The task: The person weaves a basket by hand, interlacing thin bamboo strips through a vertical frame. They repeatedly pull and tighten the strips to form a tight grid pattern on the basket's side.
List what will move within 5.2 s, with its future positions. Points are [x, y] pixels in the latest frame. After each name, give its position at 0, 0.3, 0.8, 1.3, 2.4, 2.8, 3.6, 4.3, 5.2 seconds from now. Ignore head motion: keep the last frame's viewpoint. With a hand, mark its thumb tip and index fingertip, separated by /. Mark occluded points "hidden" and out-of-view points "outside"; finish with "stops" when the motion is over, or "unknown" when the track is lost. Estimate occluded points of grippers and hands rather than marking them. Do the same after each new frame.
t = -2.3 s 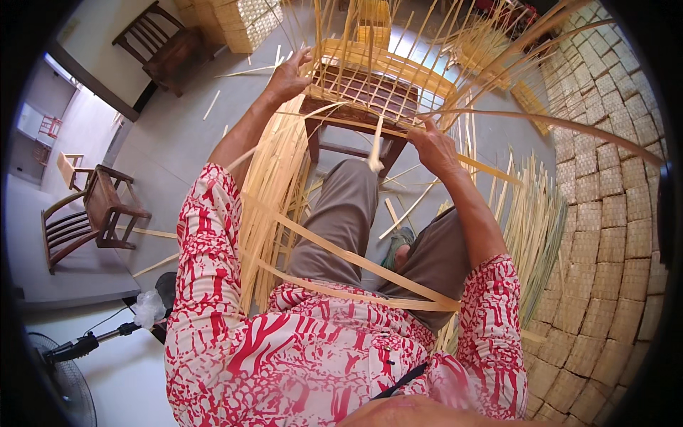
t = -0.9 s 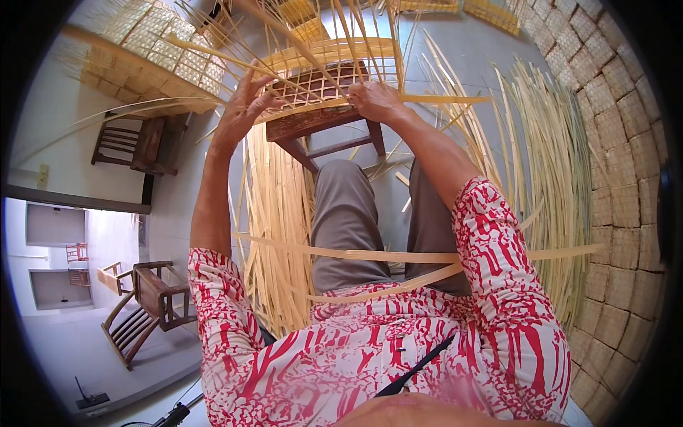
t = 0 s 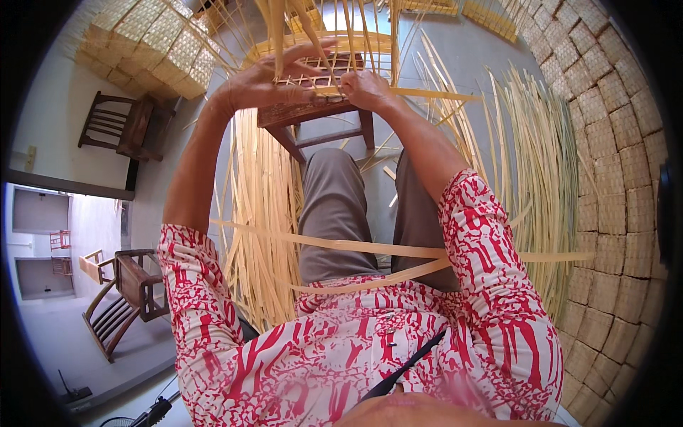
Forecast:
partly woven bamboo basket: [326, 66] [330, 60] [330, 60] [317, 74] [289, 68] [281, 70] [324, 67] [319, 65] [329, 67]
long flat bamboo weaving strip: [411, 92] [408, 92] [405, 94] [392, 100] [456, 67] [405, 58] [392, 72] stops
left hand: [314, 90]/[329, 64] [333, 75]/[341, 70] [355, 72]/[371, 51] [338, 59]/[351, 57] [342, 73]/[362, 64] [357, 75]/[367, 66] [239, 74]/[237, 55] [288, 76]/[300, 79] [280, 85]/[270, 70]
right hand: [343, 87]/[347, 90] [341, 88]/[348, 90] [340, 91]/[344, 92] [419, 101]/[421, 98] [523, 105]/[515, 100] [426, 64]/[420, 59] [409, 73]/[409, 72] [413, 78]/[412, 75] [410, 81]/[411, 81]

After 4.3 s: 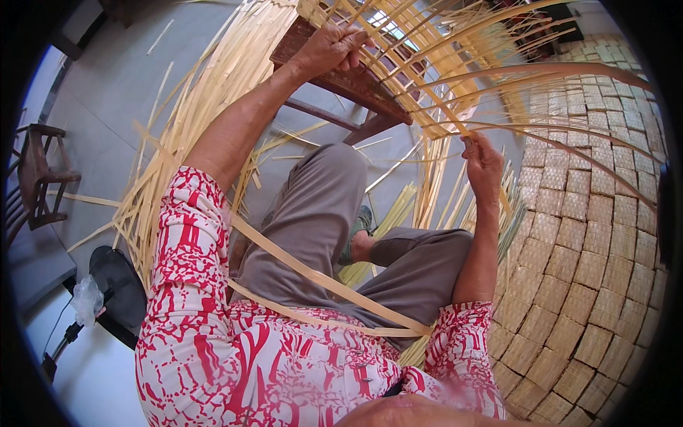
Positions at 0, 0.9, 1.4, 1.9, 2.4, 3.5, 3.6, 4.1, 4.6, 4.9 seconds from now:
partly woven bamboo basket: [403, 53] [414, 66] [417, 65] [413, 63] [412, 61] [385, 45] [400, 54] [405, 81] [386, 36] [390, 34]
long flat bamboo weaving strip: [454, 120] [449, 120] [447, 117] [453, 120] [450, 113] [443, 115] [443, 115] [438, 109] [440, 109] [449, 110]
left hand: [366, 36]/[370, 47] [354, 38]/[362, 16] [346, 34]/[350, 28] [348, 28]/[367, 16] [327, 28]/[343, 15] [328, 43]/[343, 33] [329, 45]/[344, 31] [325, 49]/[323, 34] [325, 32]/[338, 26] [323, 30]/[342, 23]
right hand: [467, 139]/[466, 135] [461, 138]/[460, 137] [460, 138]/[463, 128] [465, 135]/[467, 139] [462, 126]/[460, 126] [453, 127]/[453, 126] [453, 127]/[452, 123] [449, 121]/[447, 121] [454, 125]/[445, 123] [458, 121]/[456, 121]

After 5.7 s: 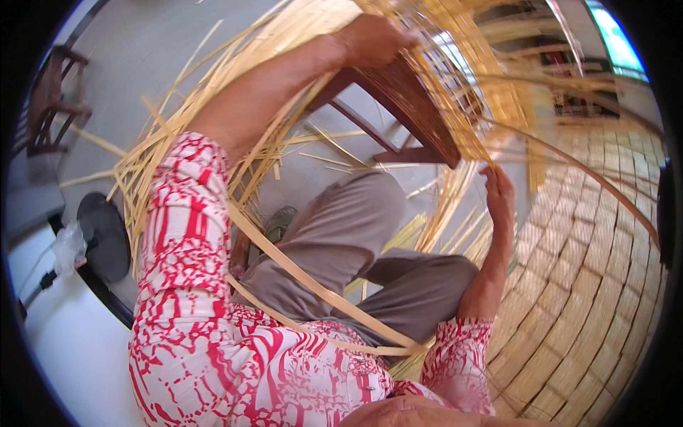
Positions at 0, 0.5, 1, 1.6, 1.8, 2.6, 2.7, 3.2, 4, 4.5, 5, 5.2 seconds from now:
partly woven bamboo basket: [454, 75] [441, 95] [444, 92] [439, 136] [439, 141] [444, 166] [446, 170] [456, 171] [448, 80] [441, 69] [451, 59] [446, 56]
long flat bamboo weaving strip: [483, 156] [490, 203] [486, 188] [496, 195] hidden hidden hidden hidden [481, 144] [454, 171] [444, 263] [452, 258]
left hand: [396, 43]/[413, 40] [390, 87]/[405, 78] [443, 116]/[446, 114] [444, 135]/[440, 132] [440, 141]/[437, 141] [458, 163]/[468, 137] [454, 162]/[468, 139] [449, 160]/[468, 138] [410, 117]/[408, 115] [409, 118]/[404, 112] [414, 115]/[413, 109] [418, 116]/[416, 106]
right hand: [489, 170]/[484, 169] [460, 145]/[460, 147] [447, 130]/[445, 126] [444, 137]/[451, 152] [445, 142]/[456, 152] [459, 158]/[464, 154] [459, 164]/[464, 159] [462, 170]/[470, 166] [447, 145]/[447, 140] [476, 134]/[467, 126] [444, 123]/[443, 116] [463, 120]/[462, 109]

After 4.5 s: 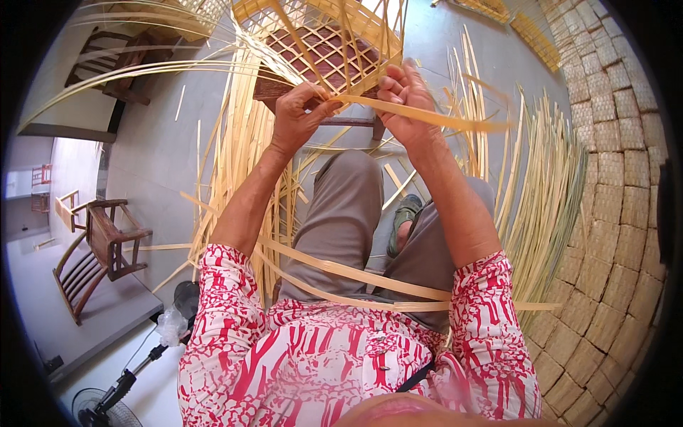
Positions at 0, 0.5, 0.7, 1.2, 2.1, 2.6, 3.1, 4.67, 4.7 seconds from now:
partly woven bamboo basket: [320, 45] [312, 34] [311, 34] [319, 35] [322, 39] [331, 40] [334, 38] [312, 71] [314, 69]
long flat bamboo weaving strip: [416, 113] [456, 211] [462, 203] [434, 145] [460, 101] [433, 73] [403, 49] [398, 86] [399, 87]
left hand: [337, 102]/[330, 100] [336, 97]/[333, 93] [339, 96]/[333, 89] [344, 98]/[337, 93] [336, 84]/[330, 88] [335, 83]/[333, 84] [339, 90]/[337, 88] [273, 92]/[250, 81] [270, 88]/[251, 77]
right hand: [401, 67]/[386, 68] [340, 94]/[342, 86] [367, 71]/[365, 59] [412, 53]/[401, 57] [451, 60]/[431, 56] [459, 79]/[443, 73] [464, 68]/[442, 61] [380, 86]/[375, 80] [378, 86]/[374, 80]

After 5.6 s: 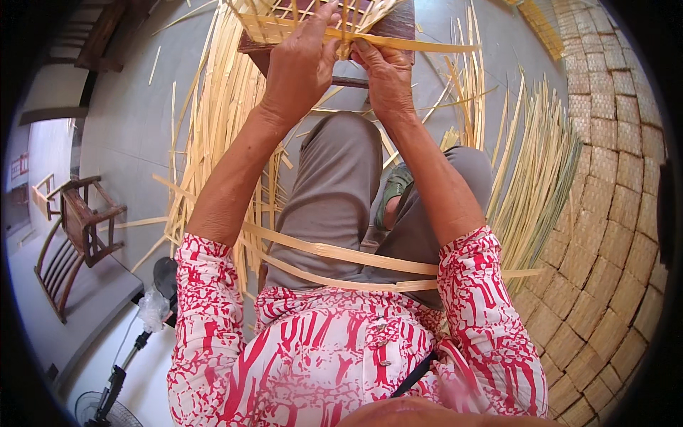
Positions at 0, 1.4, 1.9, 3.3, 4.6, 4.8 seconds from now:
partly woven bamboo basket: [320, 16] [326, 4] [324, 12] outside outside outside
long flat bamboo weaving strip: [416, 46] [451, 53] [467, 76] [416, 26] [456, 172] [437, 152]
left hand: [337, 38]/[340, 18] [329, 41]/[327, 38] [328, 58]/[327, 52] [313, 49]/[304, 46] [323, 39]/[310, 38] [320, 38]/[307, 38]
right hand: [361, 40]/[356, 34] [358, 49]/[372, 50] [347, 55]/[366, 57] [362, 42]/[358, 42] [372, 22]/outside [373, 9]/[367, 3]

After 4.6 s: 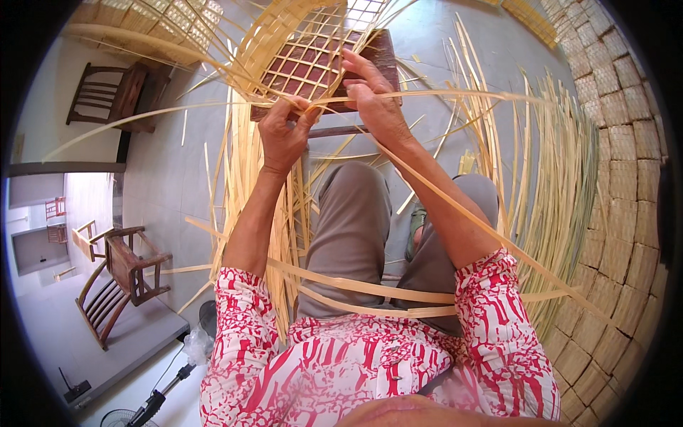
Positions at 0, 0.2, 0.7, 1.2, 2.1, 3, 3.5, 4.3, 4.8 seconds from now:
partly woven bamboo basket: [299, 53] [308, 50] [311, 55] [310, 57] [292, 73] [323, 73] [335, 66] stops
long flat bamboo weaving strip: [454, 203] [434, 187] [429, 80] [435, 101] [420, 61] [402, 91] [422, 82] [425, 84] [445, 93]
left hand: [319, 108]/[309, 107] [316, 108]/[307, 108] [309, 106]/[304, 107] [302, 114]/[296, 112] [277, 114]/[276, 111] [256, 121]/[232, 117] [251, 105]/[250, 100] [274, 114]/[271, 111] [324, 129]/[333, 115]
right hand: [354, 84]/[345, 58] [352, 73]/[347, 66] [393, 75]/[379, 73] [350, 92]/[350, 67] [369, 60]/[364, 61] [342, 97]/[346, 97] [354, 88]/[352, 89] [357, 87]/[359, 86] [362, 91]/[371, 87]

